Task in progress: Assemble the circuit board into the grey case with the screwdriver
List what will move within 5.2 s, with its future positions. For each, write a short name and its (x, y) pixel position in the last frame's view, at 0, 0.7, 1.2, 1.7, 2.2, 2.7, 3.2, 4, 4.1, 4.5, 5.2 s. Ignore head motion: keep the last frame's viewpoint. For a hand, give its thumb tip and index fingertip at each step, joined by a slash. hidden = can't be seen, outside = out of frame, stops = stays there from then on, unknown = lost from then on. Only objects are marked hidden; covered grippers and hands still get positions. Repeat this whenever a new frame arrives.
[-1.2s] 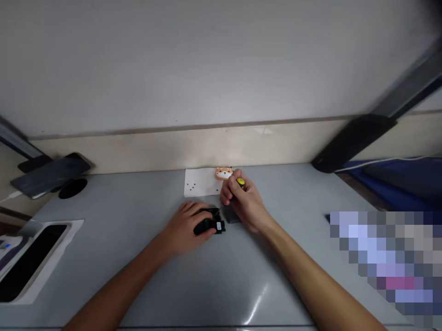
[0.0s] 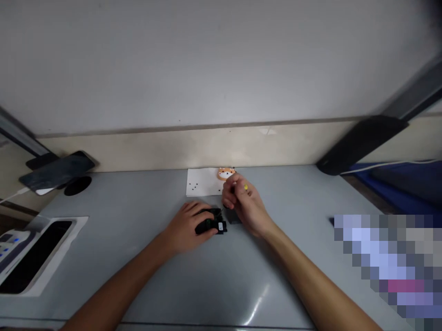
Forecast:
black and yellow screwdriver: (234, 194) (230, 192) (241, 179) (233, 183) (227, 186) (228, 187) (232, 188) (222, 195) stops
small black screw: (219, 190) (219, 190) (220, 189) (207, 197) (201, 200) (202, 202) (204, 205) hidden hidden hidden hidden
left hand: (215, 230)/(217, 222) (214, 231)/(217, 223) (214, 231)/(218, 222) (202, 207)/(204, 203) (201, 203)/(204, 203) (201, 204)/(204, 202) (203, 207)/(206, 207) (195, 199)/(201, 203) (196, 202)/(201, 205) (197, 205)/(201, 210) (196, 207)/(201, 212)
right hand: (240, 176)/(231, 189) (228, 178)/(225, 182) (252, 166)/(247, 170) (248, 167)/(239, 173) (243, 170)/(234, 176) (244, 169)/(235, 176) (247, 170)/(238, 179) (230, 181)/(227, 183) (229, 183)/(225, 184) stops

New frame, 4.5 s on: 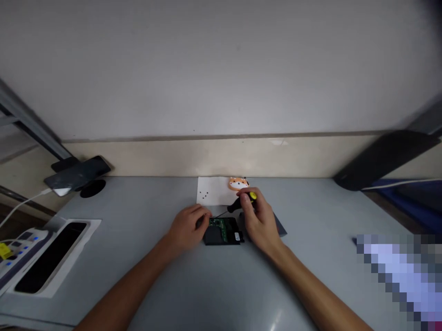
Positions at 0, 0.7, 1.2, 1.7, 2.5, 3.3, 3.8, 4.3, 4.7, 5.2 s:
black and yellow screwdriver: (233, 207) (233, 207) (229, 207) (215, 202) (223, 202) (224, 200) (225, 205) (224, 205) (225, 201) (227, 201)
right hand: (242, 195)/(238, 196) (241, 195)/(237, 196) (235, 197)/(231, 197) (209, 192)/(211, 195) (220, 189)/(222, 191) (229, 186)/(223, 193) (219, 196)/(224, 201) (230, 190)/(227, 202) (235, 181)/(220, 191) (237, 180)/(219, 183)

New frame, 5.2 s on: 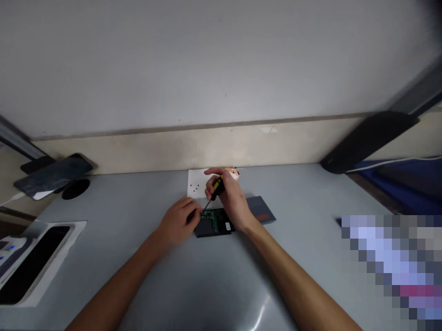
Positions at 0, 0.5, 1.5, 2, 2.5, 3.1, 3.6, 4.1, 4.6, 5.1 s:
black and yellow screwdriver: (215, 193) (217, 198) (213, 196) (213, 195) (213, 194) (212, 193) (257, 181) (233, 195) stops
left hand: (198, 211)/(202, 215) (198, 211)/(204, 215) (199, 210)/(204, 215) (198, 211)/(202, 214) (199, 211)/(203, 215) (199, 211)/(203, 214) (201, 214)/(207, 211) (200, 211)/(204, 215) (200, 210)/(205, 207) (212, 228)/(219, 214)
right hand: (224, 171)/(207, 175) (214, 176)/(225, 186) (220, 174)/(215, 186) (222, 169)/(207, 173) (224, 168)/(209, 180) (214, 175)/(207, 174) (260, 161)/(259, 169) (232, 172)/(230, 184) (228, 173)/(226, 186) (232, 172)/(230, 185)

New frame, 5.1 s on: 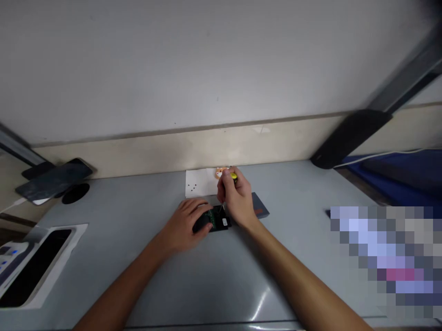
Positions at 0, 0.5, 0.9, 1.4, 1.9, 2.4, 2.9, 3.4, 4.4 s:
left hand: (209, 224)/(215, 210) (207, 218)/(212, 213) (212, 220)/(215, 221) (211, 219)/(215, 219) (215, 226)/(216, 211) (213, 226)/(218, 210) (214, 227)/(219, 214) (213, 226)/(218, 219) (211, 223)/(219, 218)
right hand: (225, 169)/(224, 182) (229, 167)/(228, 181) (232, 166)/(230, 181) (238, 162)/(235, 178) (234, 164)/(232, 180) (226, 169)/(226, 182) (220, 172)/(221, 182) (233, 164)/(222, 179) (226, 173)/(228, 179)

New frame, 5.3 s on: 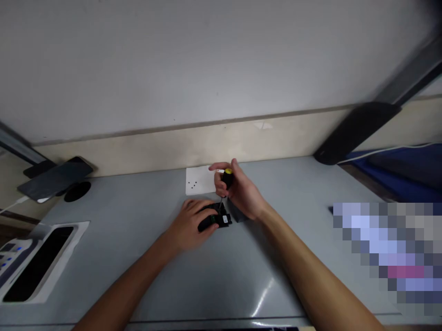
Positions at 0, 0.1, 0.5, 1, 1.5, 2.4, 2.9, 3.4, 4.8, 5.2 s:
black and yellow screwdriver: (226, 184) (224, 187) (227, 184) (264, 206) (274, 200) (247, 219) (239, 219) (243, 217) (222, 182) (220, 182)
grey case cover: (242, 211) (242, 211) (242, 211) (247, 209) (248, 200) (220, 209) (214, 208) (220, 212) (216, 209) (217, 207)
left hand: (215, 223)/(220, 216) (216, 223)/(221, 217) (216, 224)/(220, 215) (210, 229)/(214, 202) (200, 231)/(204, 194) (210, 229)/(207, 194) (207, 229)/(207, 196) (210, 234)/(214, 204) (203, 213)/(205, 211) (207, 220)/(210, 205)
right hand: (230, 161)/(215, 174) (226, 164)/(215, 175) (220, 167)/(222, 167) (252, 212)/(240, 199) (260, 209)/(251, 198) (230, 223)/(223, 212) (230, 220)/(220, 209) (227, 227)/(227, 216) (228, 181)/(222, 180) (228, 179)/(222, 179)

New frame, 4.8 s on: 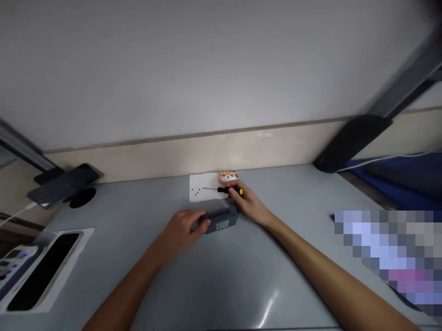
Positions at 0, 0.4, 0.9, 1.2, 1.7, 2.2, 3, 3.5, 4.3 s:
black and yellow screwdriver: (224, 189) (223, 190) (237, 198) (233, 199) (231, 200) (221, 192) (247, 190) (248, 196) (245, 197)
case base with green circuit board: (220, 221) (221, 220) (219, 217) (219, 216) (219, 216) (219, 217) (208, 214) stops
grey case cover: (219, 216) (220, 215) (219, 212) (219, 211) (219, 211) (218, 211) (208, 208) (212, 210) (213, 210)
small black screw: (200, 188) (198, 190) (208, 212) (206, 212) (206, 212) hidden hidden hidden hidden
small black screw: (198, 191) (198, 191) (198, 191) (198, 191) (198, 191) (198, 191) (219, 199) (224, 207) (223, 207)
left hand: (207, 221)/(208, 219) (211, 227)/(214, 212) (206, 227)/(205, 204) (202, 223)/(204, 205) (203, 219)/(208, 218) (202, 219)/(206, 220) (195, 213)/(198, 210) (211, 216)/(216, 207) (213, 217)/(219, 211)
right hand: (230, 189)/(225, 188) (231, 187)/(224, 187) (251, 179)/(244, 190) (247, 180)/(240, 192) (245, 181)/(239, 193) (228, 192)/(224, 190) (261, 175)/(260, 183) (260, 179)/(258, 188) (257, 181)/(256, 190)

